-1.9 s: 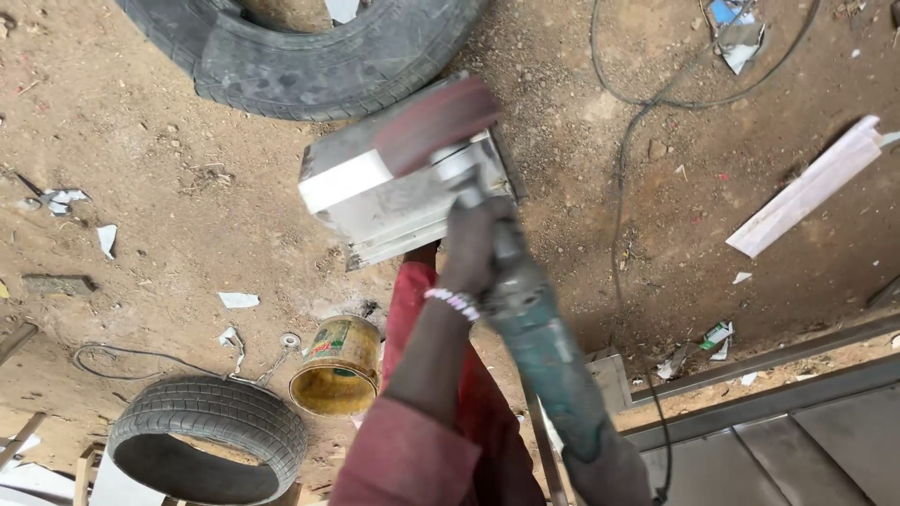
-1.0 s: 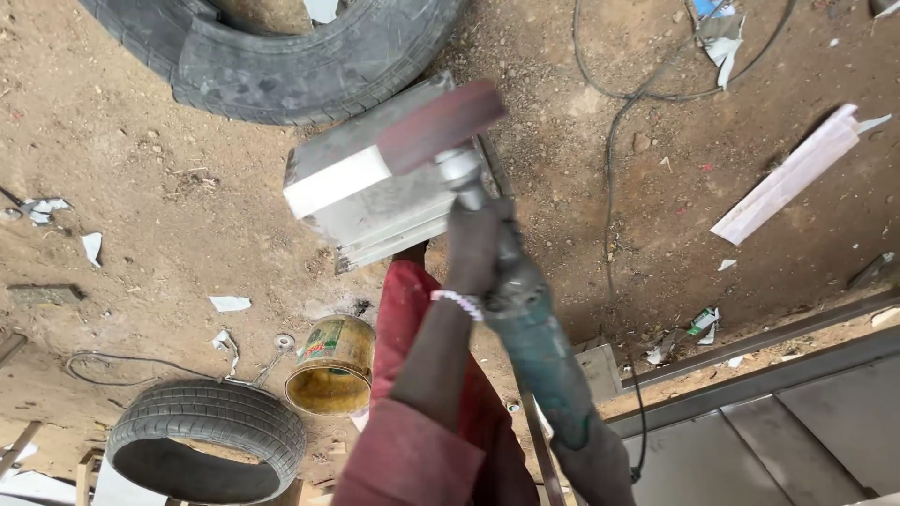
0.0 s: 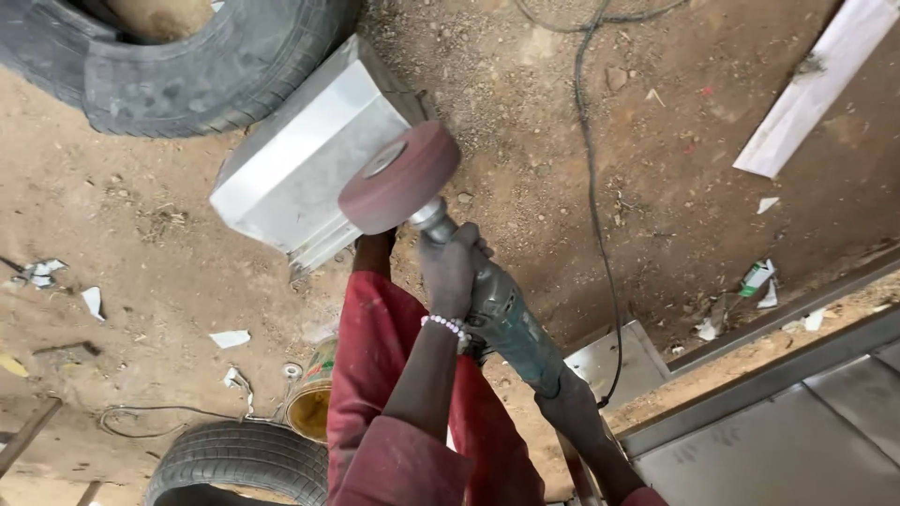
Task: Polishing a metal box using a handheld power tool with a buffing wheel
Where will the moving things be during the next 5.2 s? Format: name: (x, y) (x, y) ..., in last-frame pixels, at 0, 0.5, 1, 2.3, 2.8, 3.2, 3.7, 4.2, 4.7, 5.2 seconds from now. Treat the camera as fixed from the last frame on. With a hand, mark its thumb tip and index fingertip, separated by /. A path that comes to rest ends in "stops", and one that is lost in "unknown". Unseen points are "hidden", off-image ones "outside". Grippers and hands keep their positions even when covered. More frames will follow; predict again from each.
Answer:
green power polisher with maroon buffing wheel: (485, 288) (428, 309) (452, 296) (464, 311) (441, 321) (395, 343) (367, 304) (376, 305) (414, 322) (438, 318)
shiny metal box: (312, 157) (312, 157) (312, 157) (312, 157) (312, 157) (312, 157) (323, 147) (343, 132) stops
left hand: (474, 231)/(464, 229) (424, 264)/(415, 264) (450, 253)/(440, 252) (471, 272)/(475, 273) (453, 278)/(452, 278) (377, 299)/(367, 301) (356, 270)/(336, 279) (363, 267)/(347, 275) (397, 232)/(386, 233) (450, 254)/(434, 250)
right hand: (540, 395)/(549, 376) (520, 396)/(512, 355) (515, 392)/(518, 366) (527, 390)/(534, 348) (527, 392)/(530, 364) (499, 314)/(476, 298) (426, 153)/(414, 151) (493, 164)/(429, 183) (490, 469)/(533, 411) (460, 470)/(493, 442)

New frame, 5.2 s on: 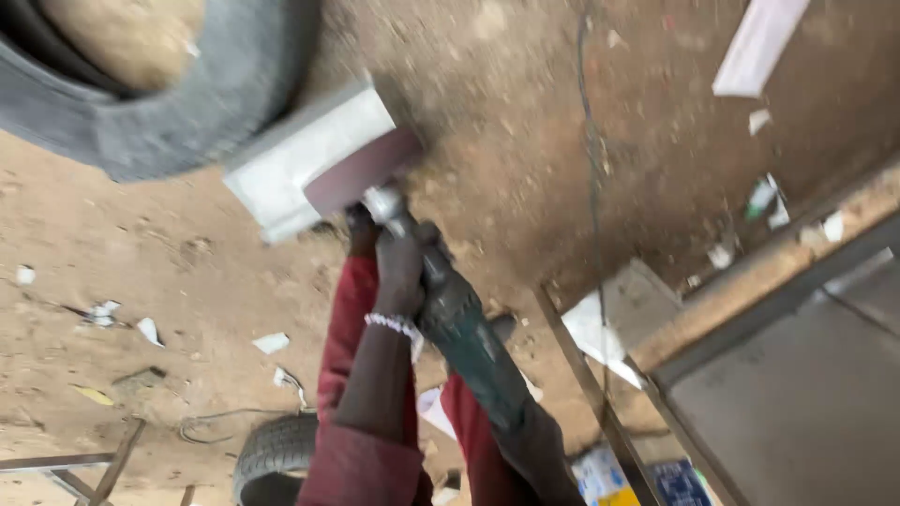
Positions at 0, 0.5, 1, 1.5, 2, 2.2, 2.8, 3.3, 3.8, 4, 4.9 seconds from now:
green power polisher with maroon buffing wheel: (442, 295) (428, 289) (399, 300) (409, 303) (400, 301) (366, 315) (344, 321) (343, 328) (331, 331) (322, 325) (361, 316)
left hand: (432, 237)/(417, 236) (434, 241)/(429, 245) (402, 256)/(394, 257) (403, 255)/(392, 252) (396, 257)/(388, 257) (356, 265)/(345, 265) (325, 267)/(318, 272) (339, 278)/(337, 282) (325, 282)/(321, 287) (318, 282)/(314, 283) (362, 270)/(359, 275)
right hand: (494, 425)/(521, 395) (483, 397)/(499, 373) (463, 400)/(480, 373) (463, 406)/(486, 386) (468, 409)/(485, 389) (452, 399)/(470, 366) (454, 435)/(459, 381) (419, 428)/(431, 410) (417, 421)/(425, 402) (418, 419)/(422, 403) (421, 429)/(436, 410)

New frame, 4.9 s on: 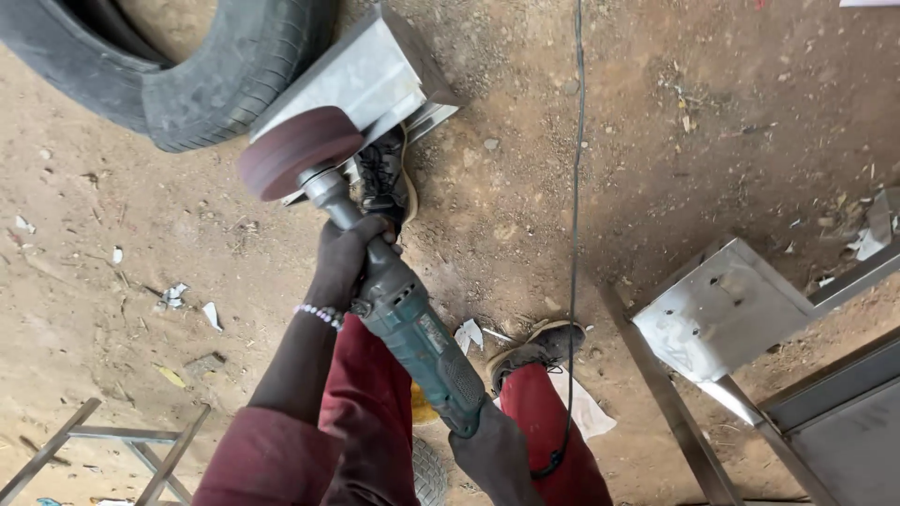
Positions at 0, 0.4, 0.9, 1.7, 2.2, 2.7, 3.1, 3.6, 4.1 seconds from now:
green power polisher with maroon buffing wheel: (387, 284) (365, 280) (453, 243) (361, 274) (424, 250) (363, 269) (441, 236) (341, 265) (460, 229)
left hand: (382, 224)/(380, 229) (362, 223)/(357, 228) (447, 168)/(431, 168) (353, 205)/(352, 210) (408, 176)/(399, 179) (355, 197)/(346, 200) (418, 156)/(404, 158) (328, 196)/(324, 203) (429, 144)/(417, 143)
right hand: (452, 429)/(472, 410) (469, 433)/(483, 410) (510, 438)/(538, 418) (461, 426)/(477, 392) (503, 426)/(522, 406) (466, 399)/(493, 381) (518, 412)/(540, 403) (467, 399)/(483, 375) (531, 410)/(558, 404)

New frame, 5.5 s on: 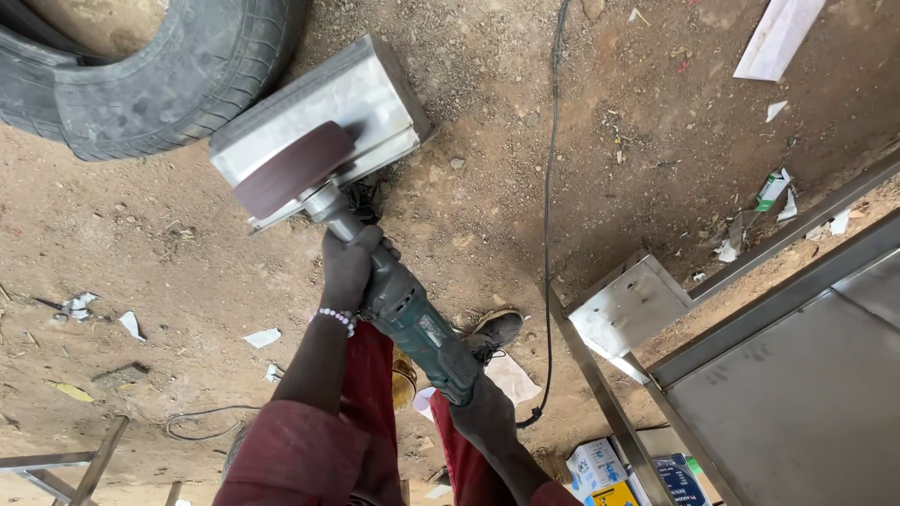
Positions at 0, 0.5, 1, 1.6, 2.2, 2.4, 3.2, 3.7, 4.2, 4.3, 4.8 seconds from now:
green power polisher with maroon buffing wheel: (387, 287) (409, 282) (356, 297) (366, 296) (313, 308) (317, 310) (409, 273) (410, 265) (374, 279) (368, 283) (441, 262)
left hand: (384, 230)/(369, 229) (401, 224)/(387, 218) (339, 239)/(335, 245) (361, 232)/(351, 234) (299, 252)/(295, 258) (302, 253)/(298, 259) (407, 206)/(393, 205) (406, 204)/(387, 197) (373, 215)/(362, 215) (364, 220)/(361, 222) (444, 191)/(426, 180)
right hand: (457, 399)/(471, 380) (464, 404)/(479, 386) (441, 405)/(459, 388) (436, 412)/(458, 397) (417, 420)/(424, 399) (425, 419)/(429, 390) (466, 401)/(482, 390) (470, 404)/(483, 396) (455, 400)/(473, 388) (450, 401)/(471, 389) (481, 399)/(499, 393)

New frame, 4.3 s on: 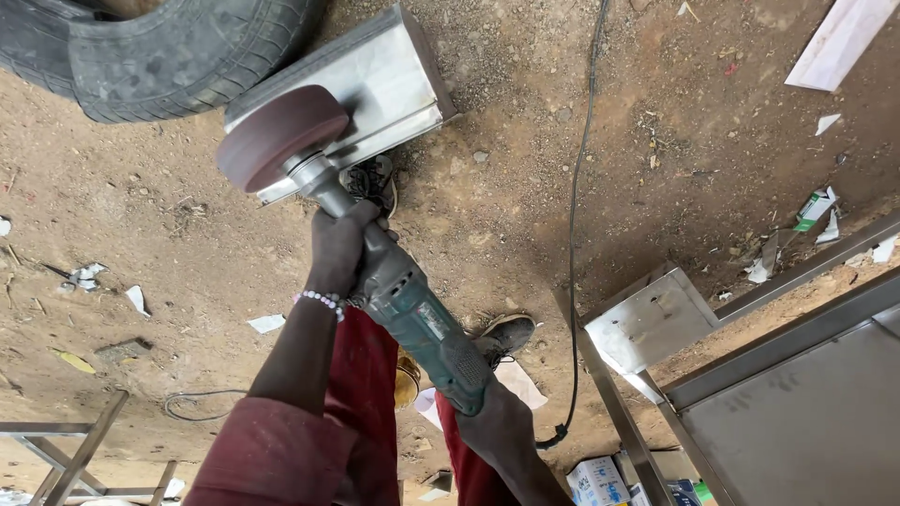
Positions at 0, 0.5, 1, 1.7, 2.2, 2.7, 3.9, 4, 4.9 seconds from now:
green power polisher with maroon buffing wheel: (382, 274) (461, 258) (428, 269) (371, 277) (391, 269) (284, 308) (347, 331) (347, 334) (342, 348)
shiny metal box: (352, 98) (352, 98) (352, 98) (352, 98) (352, 98) (352, 98) (343, 101) (352, 108) (288, 133)
left hand: (384, 207)/(381, 210) (471, 183)/(452, 170) (429, 195)/(412, 190) (371, 205)/(361, 204) (387, 196)/(376, 198) (264, 252)/(261, 255) (321, 290)/(304, 302) (317, 291)/(300, 302) (325, 305)/(305, 316)
right hand: (458, 405)/(480, 393) (491, 405)/(510, 400) (472, 414)/(490, 400) (446, 407)/(470, 389) (469, 401)/(486, 393) (467, 393)/(471, 362) (344, 166)/(353, 170) (360, 168)/(373, 158) (308, 91)/(262, 40)

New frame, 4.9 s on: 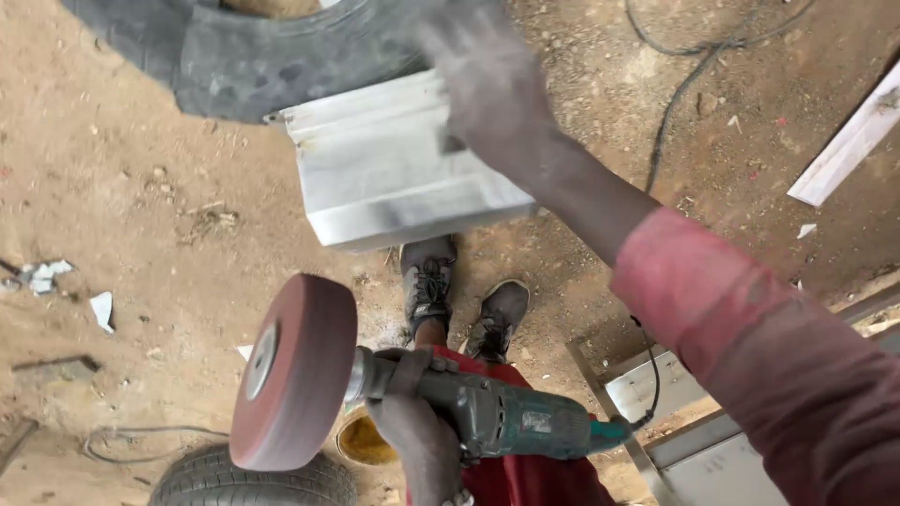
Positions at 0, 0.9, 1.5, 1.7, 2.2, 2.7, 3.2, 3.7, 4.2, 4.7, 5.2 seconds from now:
green power polisher with maroon buffing wheel: (450, 401) (453, 394) (460, 383) (463, 383) (450, 368) (452, 381) (446, 422) (450, 496) (491, 378) (487, 326) (354, 360)
shiny metal box: (405, 163) (400, 150) (404, 147) (413, 152) (416, 164) (384, 174) stops
left hand: (432, 351)/(406, 360) (438, 342)/(430, 357) (446, 339)/(438, 352) (447, 333)/(441, 349) (441, 327)/(440, 342) (435, 333)/(427, 330) (405, 370)/(397, 372) (427, 466)/(411, 454) (505, 290)/(484, 276) (494, 253)/(477, 250) (344, 271)/(339, 277)
right hand: (449, 130)/(424, 73) (459, 235)/(468, 182) (536, 26)/(553, 16) (529, 49)/(538, 43) (521, 111)/(518, 109) (555, 177)/(544, 177) (590, 494)/(594, 429) outside outside outside outside

